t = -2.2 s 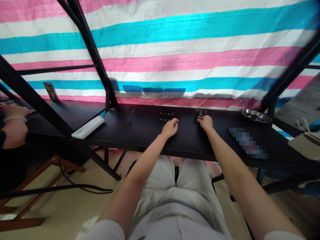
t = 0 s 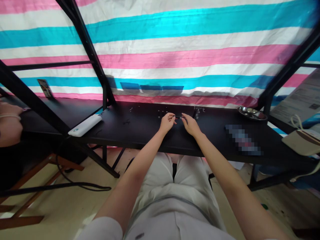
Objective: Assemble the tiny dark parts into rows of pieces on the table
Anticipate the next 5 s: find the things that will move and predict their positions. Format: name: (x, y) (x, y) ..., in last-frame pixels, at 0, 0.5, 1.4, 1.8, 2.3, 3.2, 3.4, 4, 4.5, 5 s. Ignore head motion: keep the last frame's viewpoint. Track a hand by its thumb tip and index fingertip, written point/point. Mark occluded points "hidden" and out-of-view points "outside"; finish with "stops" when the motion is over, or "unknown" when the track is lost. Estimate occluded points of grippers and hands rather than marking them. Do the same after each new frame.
small dark studded clip: (178, 117) (178, 118) (177, 119) (176, 120) (176, 120) (180, 122) (184, 119) (195, 118) stops
left hand: (175, 117)/(175, 117) (175, 117)/(175, 117) (173, 117)/(173, 119) (172, 117)/(173, 121) (172, 116)/(173, 121) (179, 122)/(180, 122) (179, 121)/(179, 119) (177, 122)/(178, 124) stops
right hand: (182, 119)/(181, 114) (182, 119)/(180, 121) (180, 122)/(180, 122) (180, 122)/(179, 122) (179, 122)/(178, 119) (179, 124)/(179, 124) (183, 121)/(184, 122) (193, 118)/(193, 119) (193, 119)/(194, 119) (195, 120)/(197, 121)

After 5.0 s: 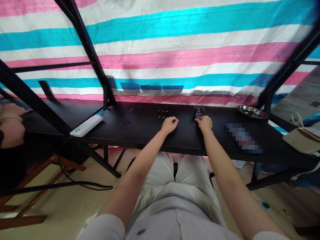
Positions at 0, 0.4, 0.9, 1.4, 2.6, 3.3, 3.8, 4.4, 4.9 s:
small dark studded clip: (165, 112) (165, 112) (168, 114) (170, 115) (180, 122) (194, 119) stops
left hand: (178, 121)/(178, 123) (168, 117)/(166, 110) (168, 117)/(167, 108) (168, 116)/(169, 115) (178, 123)/(179, 121) (177, 122)/(178, 119) stops
right hand: (196, 119)/(198, 120) (196, 121)/(198, 121) (191, 118)/(192, 124) (188, 120)/(190, 126) (180, 124)/(179, 123) (193, 120)/(193, 121) (193, 120)/(193, 121) (195, 121)/(198, 122) (194, 121)/(198, 122)

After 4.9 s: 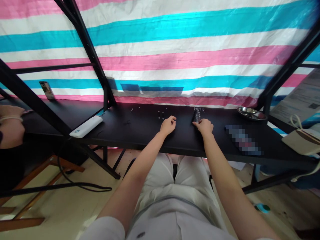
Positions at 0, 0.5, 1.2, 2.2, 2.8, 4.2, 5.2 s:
small dark studded clip: (162, 113) (163, 114) (165, 116) (178, 121) (177, 121) (176, 122) (180, 123)
left hand: (174, 122)/(176, 120) (164, 119)/(160, 109) (165, 117)/(166, 115) (176, 119)/(176, 119) (174, 117)/(174, 120) (172, 116)/(172, 123) (178, 124)/(179, 122)
right hand: (194, 123)/(198, 123) (198, 118)/(203, 116) (198, 118)/(200, 115) (181, 122)/(180, 121) (179, 122)/(179, 122) (179, 125)/(178, 123) (181, 125)/(181, 124)

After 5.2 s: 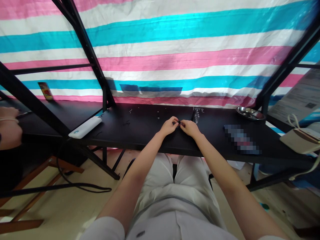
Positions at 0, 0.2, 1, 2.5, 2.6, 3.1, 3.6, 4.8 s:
small dark studded clip: (179, 123) (187, 121) (193, 122) (195, 123) (196, 123) hidden hidden (197, 122)
small dark studded clip: (159, 118) (159, 118) (159, 118) hidden hidden hidden (165, 117) (177, 122)
left hand: (177, 124)/(178, 122) (175, 123)/(176, 121) (175, 123)/(176, 122) (163, 122)/(163, 116) (164, 123)/(163, 116) (164, 122)/(161, 116) (166, 121)/(168, 116) (178, 118)/(175, 120)
right hand: (181, 125)/(180, 124) (186, 123)/(186, 123) (191, 122)/(192, 123) (193, 124)/(199, 125) (193, 123)/(200, 124) (200, 116)/(201, 120) (193, 118)/(191, 120) (180, 125)/(180, 126)

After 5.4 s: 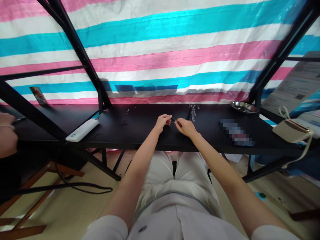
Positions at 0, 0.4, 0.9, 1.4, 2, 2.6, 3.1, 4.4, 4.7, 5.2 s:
small dark studded clip: (173, 120) (173, 120) (174, 120) (174, 121) (176, 123) (188, 119) (188, 119) (192, 122) stops
left hand: (173, 115)/(171, 119) (173, 115)/(170, 119) (171, 113)/(169, 118) (170, 113)/(167, 116) (176, 120)/(175, 122) (168, 116)/(168, 116) (169, 116)/(168, 117) (169, 117)/(169, 119) (176, 123)/(179, 117) (185, 122)/(189, 116)
right hand: (175, 123)/(177, 125) (175, 123)/(177, 125) (177, 124)/(178, 125) (176, 125)/(177, 125) (175, 126)/(176, 126) (187, 120)/(188, 121) (187, 121)/(188, 122) (190, 123)/(194, 123) stops

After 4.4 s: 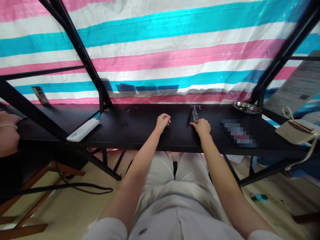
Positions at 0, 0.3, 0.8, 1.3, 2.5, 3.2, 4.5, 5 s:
thin black stick piece: (189, 119) (189, 119) (189, 117) (178, 118) (177, 120) (179, 124) (151, 114) (144, 115)
left hand: (170, 117)/(170, 119) (177, 124)/(181, 117) (187, 123)/(190, 116) (177, 119)/(178, 117) (174, 120)/(176, 116) (177, 123)/(177, 121) (153, 116)/(152, 116) (146, 116)/(145, 116)
right hand: (191, 123)/(195, 124) (191, 123)/(195, 125) (191, 123)/(195, 124) (184, 124)/(187, 125) (178, 124)/(181, 124) (179, 125)/(182, 125) (177, 126)/(179, 126) (178, 123)/(180, 125)

